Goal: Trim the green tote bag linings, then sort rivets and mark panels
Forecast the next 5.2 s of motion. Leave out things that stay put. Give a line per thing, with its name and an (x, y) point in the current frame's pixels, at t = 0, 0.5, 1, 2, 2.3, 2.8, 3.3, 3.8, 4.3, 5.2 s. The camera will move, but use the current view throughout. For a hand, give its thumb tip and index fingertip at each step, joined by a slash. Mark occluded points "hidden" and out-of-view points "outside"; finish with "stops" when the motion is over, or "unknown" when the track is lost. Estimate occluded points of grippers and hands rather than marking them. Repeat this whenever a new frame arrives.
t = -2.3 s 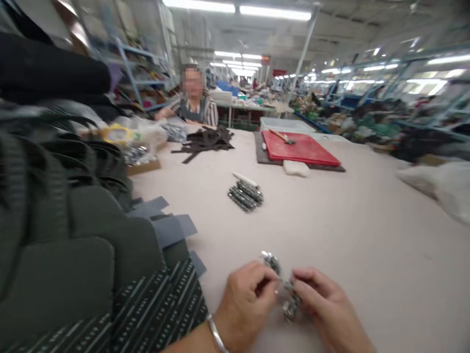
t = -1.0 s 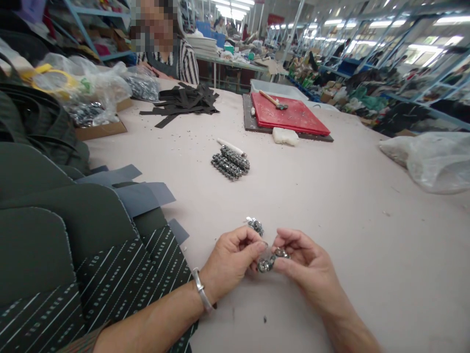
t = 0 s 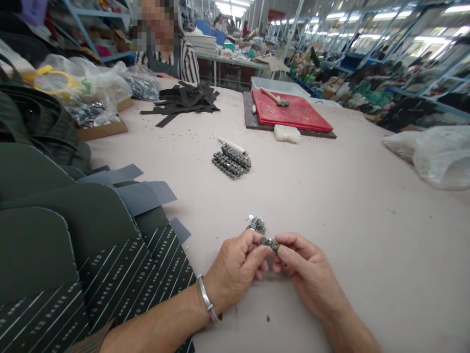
small cluster of metal snap rivets: (269, 244) (289, 241) (293, 231) (300, 220) (305, 215) stops
left hand: (270, 245)/(267, 254) (270, 257)/(268, 264) (268, 256)/(271, 252) (250, 239)/(254, 222) (250, 239)/(256, 224) (253, 226)/(251, 217) (261, 233)/(251, 217) (254, 225)/(245, 212) (255, 229)/(244, 221) (256, 228)/(250, 218)
right hand: (279, 247)/(273, 241) (296, 231)/(289, 231) (303, 228)/(295, 224) (309, 226)/(308, 220) (295, 230)/(292, 219) (260, 230)/(257, 222) (263, 228)/(262, 221) (257, 234)/(257, 219) (259, 228)/(257, 223) (263, 232)/(258, 234)

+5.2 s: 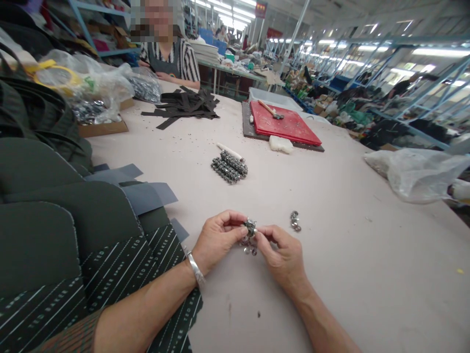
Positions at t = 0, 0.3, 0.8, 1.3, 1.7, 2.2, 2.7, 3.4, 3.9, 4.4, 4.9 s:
left hand: (252, 230)/(246, 221) (250, 229)/(246, 220) (249, 229)/(248, 222) (247, 228)/(249, 225) (240, 219)/(240, 215) (243, 224)/(246, 222) (252, 229)/(250, 223) (256, 230)/(254, 227) (251, 225)/(247, 225) (257, 239)/(255, 223) (251, 235)/(253, 221)
right hand: (258, 234)/(253, 236) (262, 230)/(259, 229) (263, 229)/(256, 223) (256, 234)/(254, 236) (256, 235)/(251, 224) (251, 238)/(252, 230) (265, 224)/(258, 230) (257, 236)/(257, 223) (263, 229)/(262, 225) (261, 230)/(261, 227) (258, 233)/(256, 223)

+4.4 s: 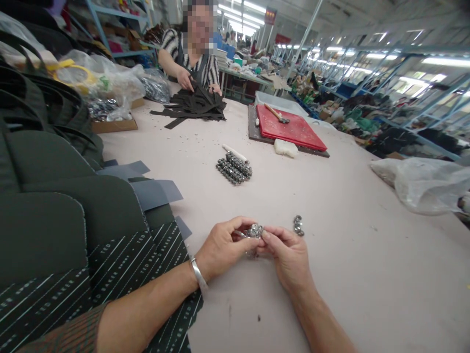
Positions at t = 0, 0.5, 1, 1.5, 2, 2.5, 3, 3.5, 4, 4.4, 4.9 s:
left hand: (260, 241)/(258, 225) (253, 237)/(256, 223) (255, 234)/(258, 224) (257, 237)/(257, 225) (254, 235)/(254, 232) (247, 236)/(255, 235) (249, 235)/(252, 236) (259, 233)/(258, 234) (257, 238)/(259, 231) (261, 239)/(259, 231) (260, 242)/(261, 227)
right hand: (264, 232)/(264, 230) (261, 235)/(259, 225) (263, 234)/(260, 234) (261, 236)/(258, 229) (258, 236)/(257, 231) (259, 241)/(256, 234) (258, 239)/(263, 235) (262, 236)/(262, 221) stops

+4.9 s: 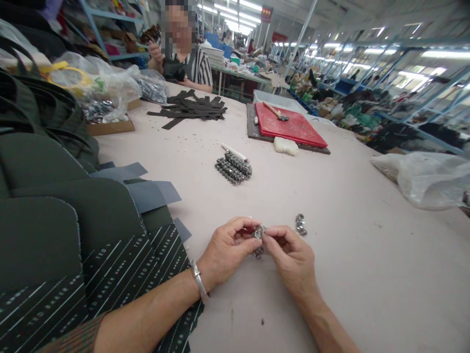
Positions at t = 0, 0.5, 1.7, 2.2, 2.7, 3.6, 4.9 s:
larger cluster of metal snap rivets: (258, 233) (256, 232) (257, 232) (253, 223) (253, 229) stops
left hand: (262, 242)/(262, 227) (260, 240)/(258, 228) (264, 243)/(258, 228) (254, 220)/(252, 217) (251, 218)/(255, 221) (256, 222)/(253, 219) (250, 231)/(254, 226)

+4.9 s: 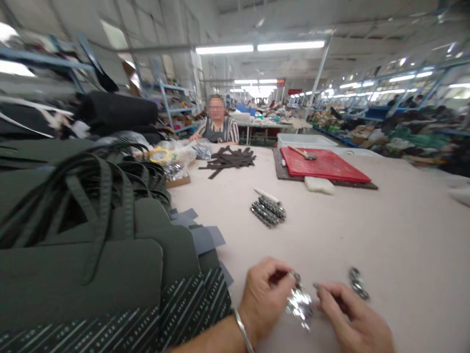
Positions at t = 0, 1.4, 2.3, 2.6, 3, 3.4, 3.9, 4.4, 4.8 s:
larger cluster of metal snap rivets: (295, 280) (273, 271) (287, 276) (291, 281) (285, 279) (286, 275) (287, 274) (285, 271) (283, 268)
left hand: (293, 284)/(297, 279) (280, 260)/(275, 254) (290, 265)/(287, 261) (296, 269)/(296, 270) (283, 255)/(285, 264) (281, 252)/(282, 259) (293, 264)/(289, 261) (295, 268)/(286, 260) (292, 264)/(283, 258)
right hand: (316, 297)/(313, 299) outside (295, 291)/(297, 275) (288, 285)/(289, 277) (286, 289)/(286, 280) (289, 289)/(293, 281) (288, 288)/(295, 285) (290, 290)/(292, 281) (295, 286)/(297, 285)

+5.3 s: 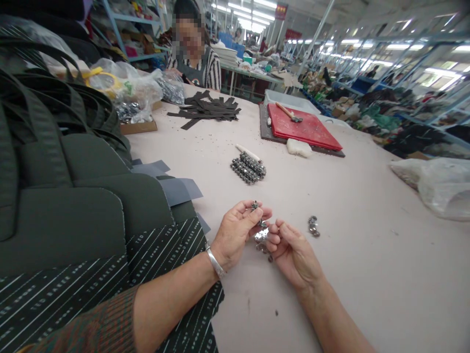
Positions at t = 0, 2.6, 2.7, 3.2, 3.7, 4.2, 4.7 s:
small cluster of metal snap rivets: (314, 227) (314, 227) (314, 227) (311, 217) (317, 215) (323, 214) (322, 257)
larger cluster of metal snap rivets: (258, 213) (235, 218) (242, 216) (250, 214) (227, 200) (198, 182) (159, 158)
left hand: (266, 210)/(261, 207) (262, 213)/(262, 210) (265, 217)/(266, 212) (262, 214)/(264, 217) (222, 178)/(229, 171) (205, 156)/(199, 148) (287, 217)/(284, 226)

